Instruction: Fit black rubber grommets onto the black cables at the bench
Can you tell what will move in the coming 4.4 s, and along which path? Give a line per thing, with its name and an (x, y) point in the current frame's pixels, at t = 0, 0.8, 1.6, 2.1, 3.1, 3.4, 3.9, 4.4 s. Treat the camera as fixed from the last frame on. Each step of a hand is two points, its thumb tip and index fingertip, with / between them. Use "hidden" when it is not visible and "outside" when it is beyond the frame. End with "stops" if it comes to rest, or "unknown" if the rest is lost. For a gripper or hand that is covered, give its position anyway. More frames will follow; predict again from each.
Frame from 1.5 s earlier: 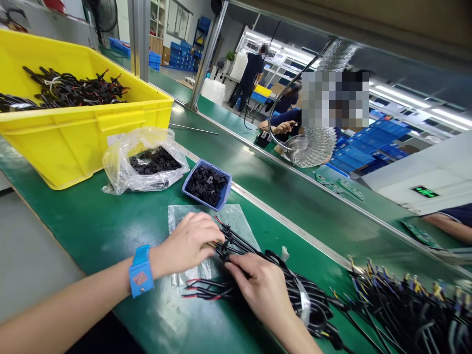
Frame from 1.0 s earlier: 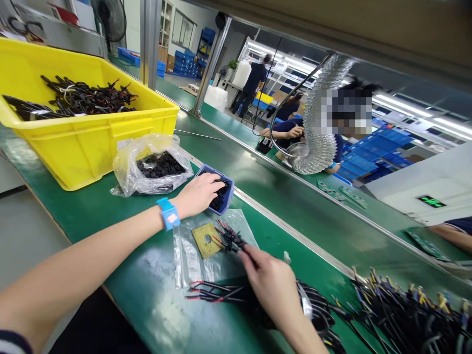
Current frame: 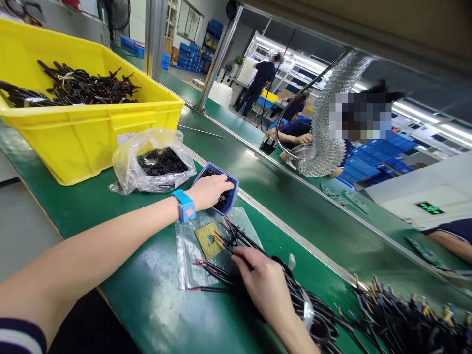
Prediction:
black rubber grommet: hidden hidden (203, 236) (222, 220) (228, 243) (231, 248) hidden hidden
left hand: (219, 188)/(230, 189) (221, 206)/(227, 210) (202, 233)/(207, 243) (223, 228)/(224, 221) (225, 246)/(226, 244) (225, 246)/(229, 252) unknown
right hand: (241, 252)/(233, 253) (234, 254)/(227, 256) (240, 243)/(233, 242) (242, 242)/(237, 244) (238, 245)/(230, 253) (237, 254)/(232, 264) (230, 254)/(226, 255) (229, 262)/(229, 262)

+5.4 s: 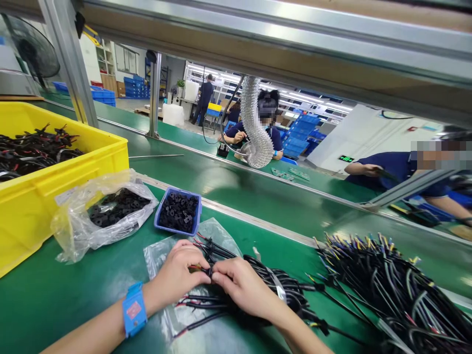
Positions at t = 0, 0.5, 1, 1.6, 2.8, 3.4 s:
tied bundle of black cables: (274, 285) (277, 292) (266, 292) stops
black rubber grommet: hidden hidden hidden (161, 263) (158, 258) (180, 267)
left hand: (208, 278)/(209, 275) (182, 214)/(186, 207) (182, 216)/(186, 215) (159, 267)/(174, 264) (161, 259)/(167, 261) (179, 265)/(184, 269)
right hand: (213, 275)/(224, 291) (228, 246)/(223, 246) (211, 309)/(203, 308) (210, 292)/(204, 299) (211, 270)/(205, 276) (207, 270)/(203, 269)

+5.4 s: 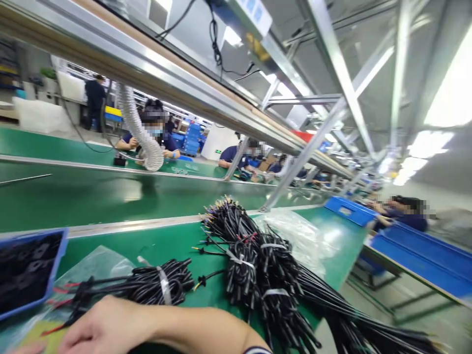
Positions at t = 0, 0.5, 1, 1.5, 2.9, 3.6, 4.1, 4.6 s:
tied bundle of black cables: (155, 285) (155, 286) (156, 287) (149, 290) (148, 290) (148, 292) (145, 293) (142, 293)
black rubber grommet: hidden hidden outside (58, 352) hidden hidden hidden hidden

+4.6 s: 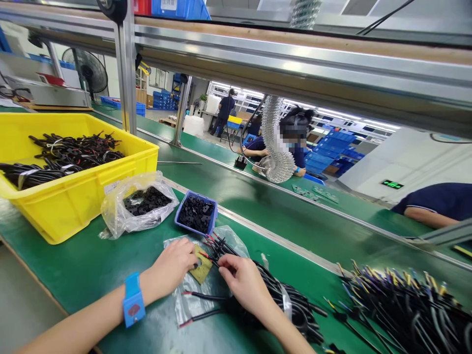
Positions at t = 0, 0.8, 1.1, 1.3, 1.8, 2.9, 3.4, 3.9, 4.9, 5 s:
black rubber grommet: (196, 264) (201, 252) (202, 250) (207, 259) (221, 269) (224, 276) (217, 268) hidden hidden hidden
black rubber grommet: (180, 256) (180, 256) (180, 256) (180, 256) (180, 256) (180, 256) (180, 256) (180, 256) (191, 263) (191, 263)
left hand: (197, 262)/(199, 268) (208, 253)/(202, 252) (203, 254)/(201, 252) (203, 259)/(208, 259) (217, 270)/(218, 271) (221, 279)/(223, 274) (207, 270)/(214, 262) (178, 239)/(182, 237) (191, 264)/(194, 267) (190, 264)/(194, 266)
right hand: (224, 268)/(218, 272) (225, 265)/(215, 262) (224, 267)/(213, 265) (224, 266)/(213, 264) (228, 271)/(230, 288) (226, 279)/(226, 287) (227, 276)/(226, 288) (232, 265)/(229, 271) (218, 281)/(210, 286) (217, 282)/(212, 288)

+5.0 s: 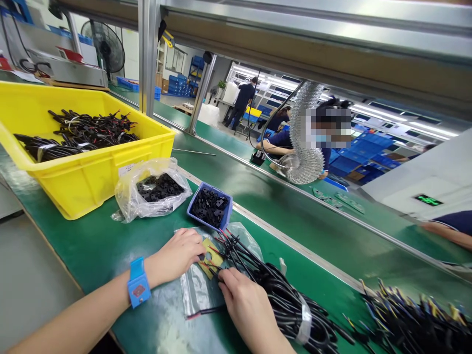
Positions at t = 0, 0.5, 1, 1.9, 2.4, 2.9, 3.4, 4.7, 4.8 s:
black rubber grommet: (201, 257) (200, 244) (207, 252) (210, 252) (210, 255) (212, 253) (219, 267) (226, 272) (227, 268)
left hand: (201, 258)/(204, 260) (203, 250)/(208, 248) (215, 257)/(210, 252) (215, 257)/(212, 251) (215, 259)/(212, 254) (215, 263)/(212, 255) (218, 271)/(221, 269) (228, 280)/(229, 274) (221, 269)/(227, 257)
right hand: (228, 279)/(221, 284) (229, 272)/(225, 281) (232, 270)/(227, 281) (234, 267)/(232, 282) (238, 268)/(232, 276) (234, 275)/(226, 270) (230, 274)/(226, 287) (230, 276)/(223, 279) (236, 271)/(230, 271)

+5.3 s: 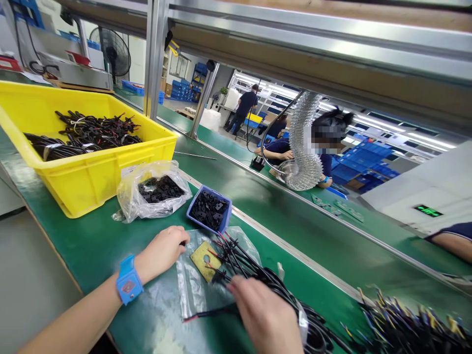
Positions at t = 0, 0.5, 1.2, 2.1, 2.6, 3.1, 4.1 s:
tied bundle of black cables: (291, 307) (280, 306) (283, 304) (289, 305) stops
black rubber grommet: (183, 242) (199, 253) (199, 254) (204, 245) (209, 252) (222, 276) (223, 284)
left hand: (184, 247)/(188, 251) (204, 259)/(210, 256) (199, 258)/(208, 255) (205, 250)/(206, 247) (212, 262)/(213, 255) (221, 279)/(226, 281) (222, 290)/(222, 285)
right hand: (232, 286)/(228, 284) (220, 298)/(214, 296) (228, 281)/(216, 273) (229, 272)/(221, 272) (227, 275)/(217, 275) (228, 275)/(230, 295) (230, 284)/(222, 292)

